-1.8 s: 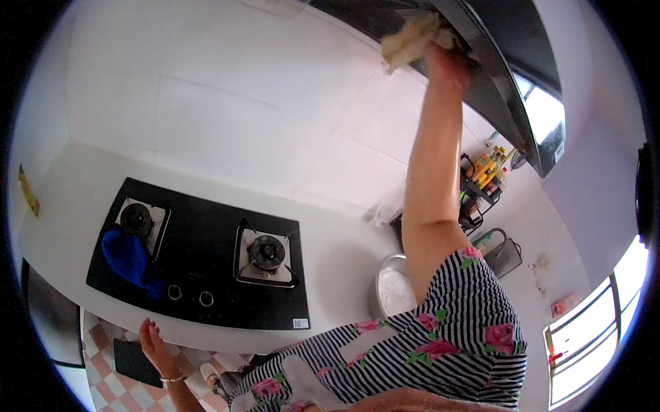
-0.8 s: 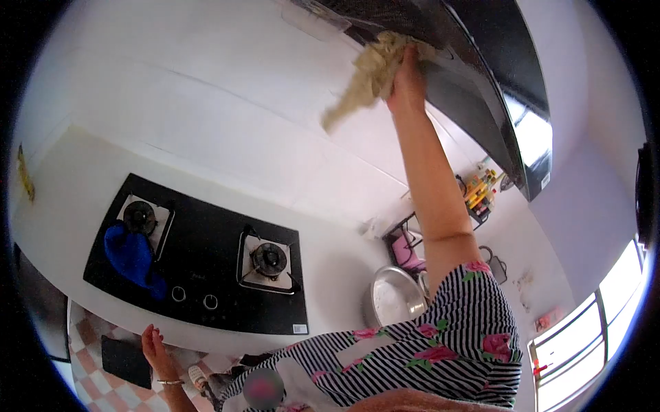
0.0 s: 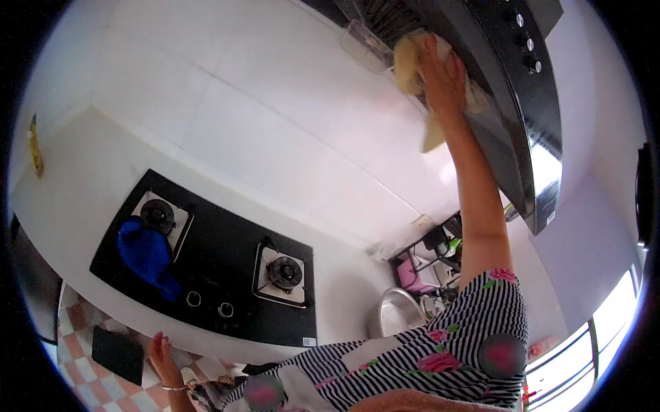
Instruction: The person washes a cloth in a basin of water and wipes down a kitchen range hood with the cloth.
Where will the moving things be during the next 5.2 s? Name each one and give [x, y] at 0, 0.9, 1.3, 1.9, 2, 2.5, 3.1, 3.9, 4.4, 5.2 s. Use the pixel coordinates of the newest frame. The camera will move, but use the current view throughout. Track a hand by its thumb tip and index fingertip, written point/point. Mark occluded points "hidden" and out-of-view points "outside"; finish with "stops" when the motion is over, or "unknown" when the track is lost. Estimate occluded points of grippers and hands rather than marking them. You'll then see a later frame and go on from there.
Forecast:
pale yellow cloth: [415, 64] [409, 87] [396, 84] [385, 77] [384, 75] [367, 63] [412, 96] [359, 66] [401, 88] [383, 40]
left hand: [162, 339]/[160, 333] [166, 346]/[166, 342] [173, 364]/[167, 358] [182, 364]/[176, 358] [181, 366]/[174, 361] [171, 379]/[167, 377] [166, 371]/[161, 367] [176, 389]/[165, 384] [170, 383]/[165, 382] [173, 402]/[172, 397]
right hand: [422, 65]/[409, 41] [428, 98]/[422, 79] [431, 75]/[423, 63] [422, 52]/[406, 39] [415, 48]/[400, 35] [401, 32]/[388, 19] [442, 86]/[433, 73] [390, 30]/[380, 19] [419, 79]/[419, 72] [410, 35]/[405, 14]

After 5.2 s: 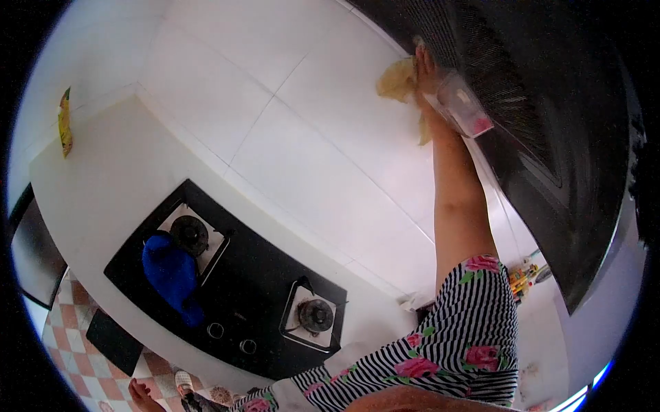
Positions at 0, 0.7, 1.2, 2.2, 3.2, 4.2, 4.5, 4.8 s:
pale yellow cloth: [400, 82] [393, 61] [436, 131] [433, 162] [325, 295] [467, 167] [454, 147] [468, 168]
left hand: [133, 381]/[135, 378] [127, 383]/[131, 381] [131, 385]/[134, 381] [134, 377]/[137, 376] [315, 290]/[313, 272] [288, 364]/[279, 347] [282, 368]/[275, 355] [285, 375]/[279, 365]
right hand: [426, 75]/[419, 53] [414, 57]/[414, 35] [456, 117]/[461, 102] [446, 155]/[445, 140] [358, 289]/[332, 276] [465, 179]/[468, 165] [461, 159]/[457, 142] [472, 177]/[471, 163]

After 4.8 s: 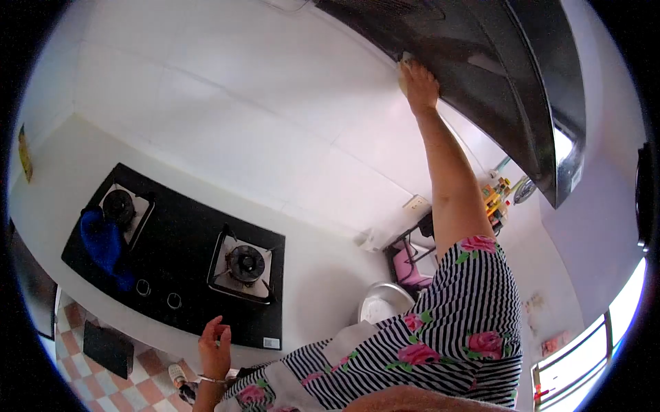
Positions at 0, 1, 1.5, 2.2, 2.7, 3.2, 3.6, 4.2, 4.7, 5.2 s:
pale yellow cloth: [404, 70] outside hidden outside [521, 199] [490, 158] [476, 132] [404, 122] [460, 108] [366, 170]
left hand: [226, 330]/[221, 320] [149, 352]/[144, 342] [104, 332]/[102, 322] [116, 312]/[117, 297] [123, 296]/[125, 282] [134, 305]/[133, 291] [126, 320]/[123, 306] [121, 318]/[120, 308] [131, 333]/[131, 325] [209, 315]/[207, 292]
right hand: [410, 80]/[406, 64] outside unknown

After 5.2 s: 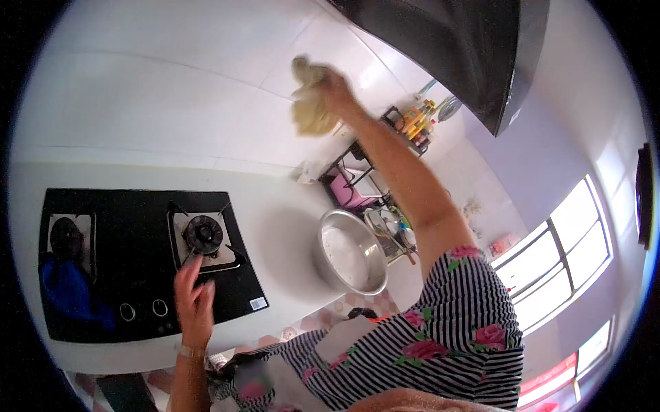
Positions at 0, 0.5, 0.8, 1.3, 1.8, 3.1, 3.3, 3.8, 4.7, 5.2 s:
pale yellow cloth: [311, 103] [294, 123] [321, 113] [377, 97] [438, 84] [407, 53] [423, 53] [339, 1] outside [349, 10]
left hand: [207, 286]/[195, 263] [292, 114]/[291, 112] [339, 11]/[328, 7] [402, 7]/[400, 7] [458, 46]/[456, 45] [428, 10]/[432, 21] [456, 12]/[459, 32] outside outside outside
right hand: [311, 82]/[310, 71] [354, 211]/[364, 181] [425, 239]/[430, 226] [442, 255]/[446, 246] [438, 237]/[444, 224] [431, 241]/[431, 235] [426, 244]/[426, 238] [420, 255]/[420, 250] [413, 272]/[412, 268] [420, 273]/[420, 267]

